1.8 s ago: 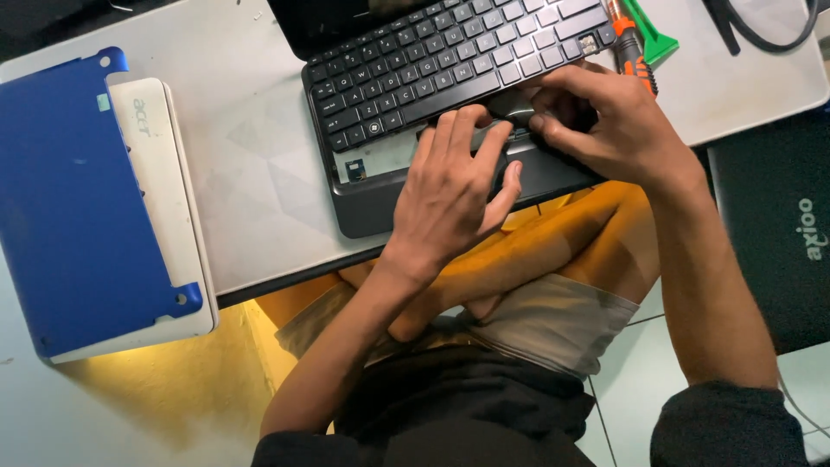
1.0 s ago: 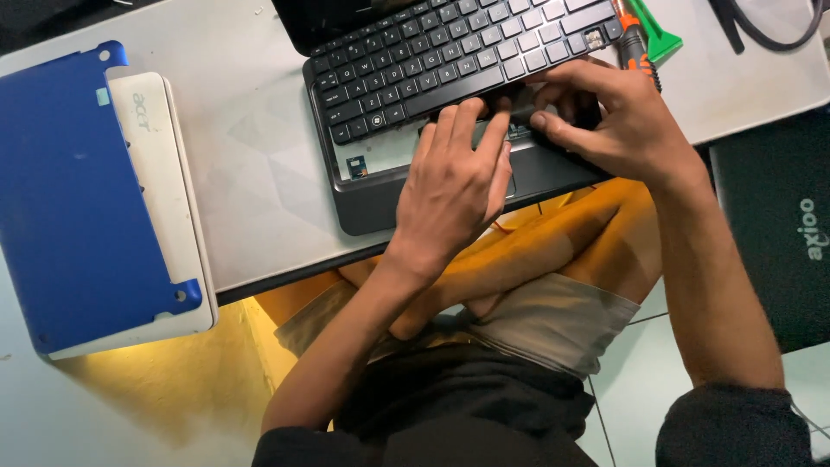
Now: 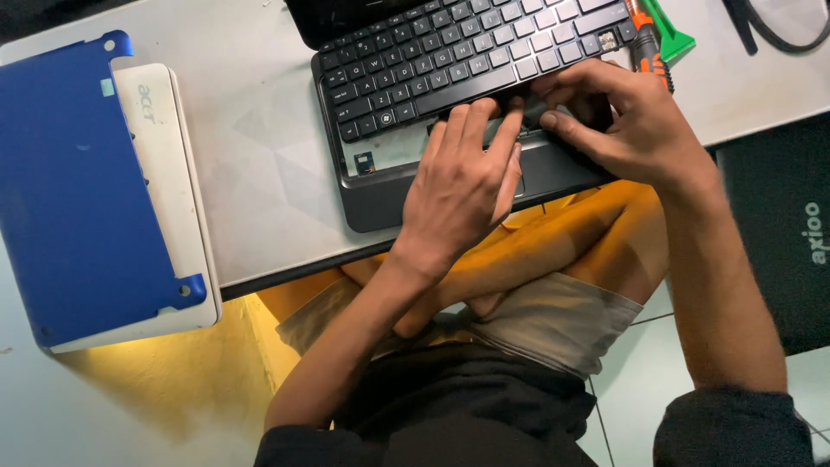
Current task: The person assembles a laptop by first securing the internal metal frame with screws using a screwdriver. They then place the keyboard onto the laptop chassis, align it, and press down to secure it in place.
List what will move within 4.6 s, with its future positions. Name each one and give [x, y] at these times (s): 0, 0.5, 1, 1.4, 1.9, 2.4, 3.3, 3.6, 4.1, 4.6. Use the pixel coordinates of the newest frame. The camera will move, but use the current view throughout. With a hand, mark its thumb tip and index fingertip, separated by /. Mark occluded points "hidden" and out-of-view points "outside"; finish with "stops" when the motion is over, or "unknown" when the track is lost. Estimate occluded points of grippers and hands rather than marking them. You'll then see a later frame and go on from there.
right hand: [544, 121]/[537, 87] [545, 124]/[545, 84] [540, 125]/[537, 84] [541, 121]/[541, 93] [545, 119]/[536, 92] [544, 126]/[542, 88] [546, 120]/[539, 90] [547, 120]/[543, 90] [550, 119]/[543, 89] [544, 121]/[540, 104]

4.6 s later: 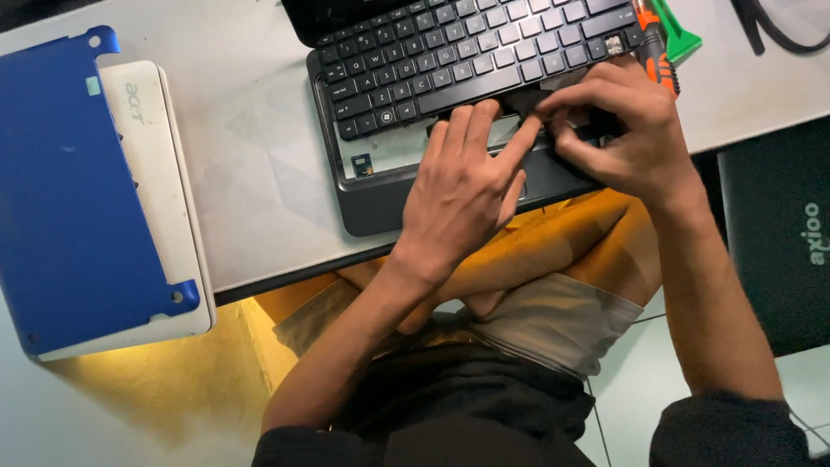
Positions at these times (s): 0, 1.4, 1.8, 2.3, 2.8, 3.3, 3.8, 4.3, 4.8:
black laptop keyboard: [477, 57] [477, 56] [477, 58] [472, 61] [473, 64] [472, 68] [470, 68] [464, 93] [462, 87]
left hand: [517, 164]/[530, 111] [526, 164]/[532, 107] [525, 164]/[532, 107] [525, 165]/[526, 127] [528, 166]/[531, 123] [531, 181]/[531, 121] [410, 154]/[407, 107] [364, 143]/[355, 99] [346, 141]/[346, 96]
right hand: [547, 122]/[543, 105] [546, 117]/[551, 109] [548, 114]/[544, 91] [549, 128]/[556, 81] [551, 128]/[561, 81] [555, 130]/[524, 12] [552, 119]/outside [555, 135]/[523, 37] [480, 69]/[504, 14]

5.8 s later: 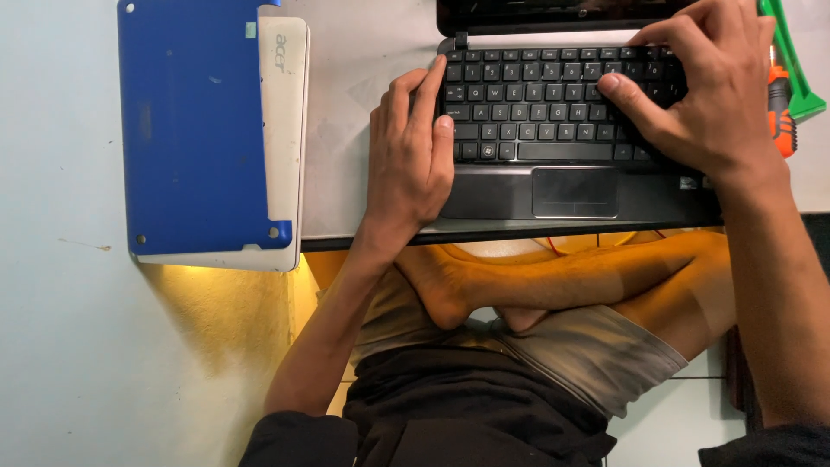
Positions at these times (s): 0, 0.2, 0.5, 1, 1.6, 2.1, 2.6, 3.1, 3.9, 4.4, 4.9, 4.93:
black laptop keyboard: [563, 105] [564, 105] [568, 104] [567, 107] [562, 110] [570, 109] [574, 104] [577, 113] [575, 118] [582, 106] [573, 108] [571, 105]
left hand: [441, 121]/[442, 62] [440, 119]/[443, 62] [444, 120]/[445, 58] [451, 129]/[449, 69] [493, 145]/[488, 75] [486, 172]/[532, 113] [523, 188]/[541, 112] [535, 173]/[546, 84] [543, 166]/[496, 69] [538, 130]/[480, 59] [539, 145]/[554, 73] [535, 145]/[548, 73]
right hand: [603, 80]/[640, 45] [614, 62]/[644, 44] [622, 55]/[641, 46] [598, 76]/[643, 48] [597, 88]/[649, 68] [599, 197]/[618, 142] [557, 216]/[625, 132] [536, 173]/[590, 75] [542, 156]/[570, 70] [613, 110]/[655, 46] [597, 145]/[648, 55] [600, 149]/[650, 58]

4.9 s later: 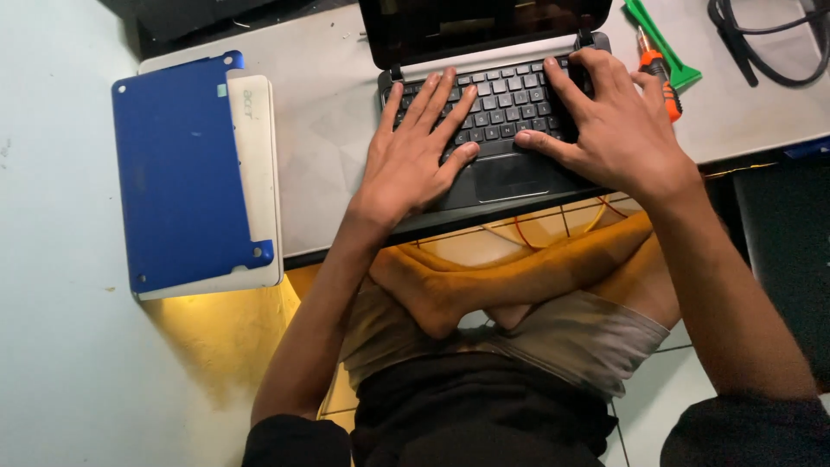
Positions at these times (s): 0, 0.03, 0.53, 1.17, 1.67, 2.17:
left hand: [477, 144]/[476, 85] [473, 145]/[472, 85] [435, 147]/[437, 94] [487, 186]/[453, 105] [473, 76]/outside outside
right hand: [523, 136]/[550, 59] [526, 138]/[551, 60] [550, 141]/[556, 71] [504, 170]/[518, 97] [497, 165]/[520, 89] [513, 136]/[522, 96]

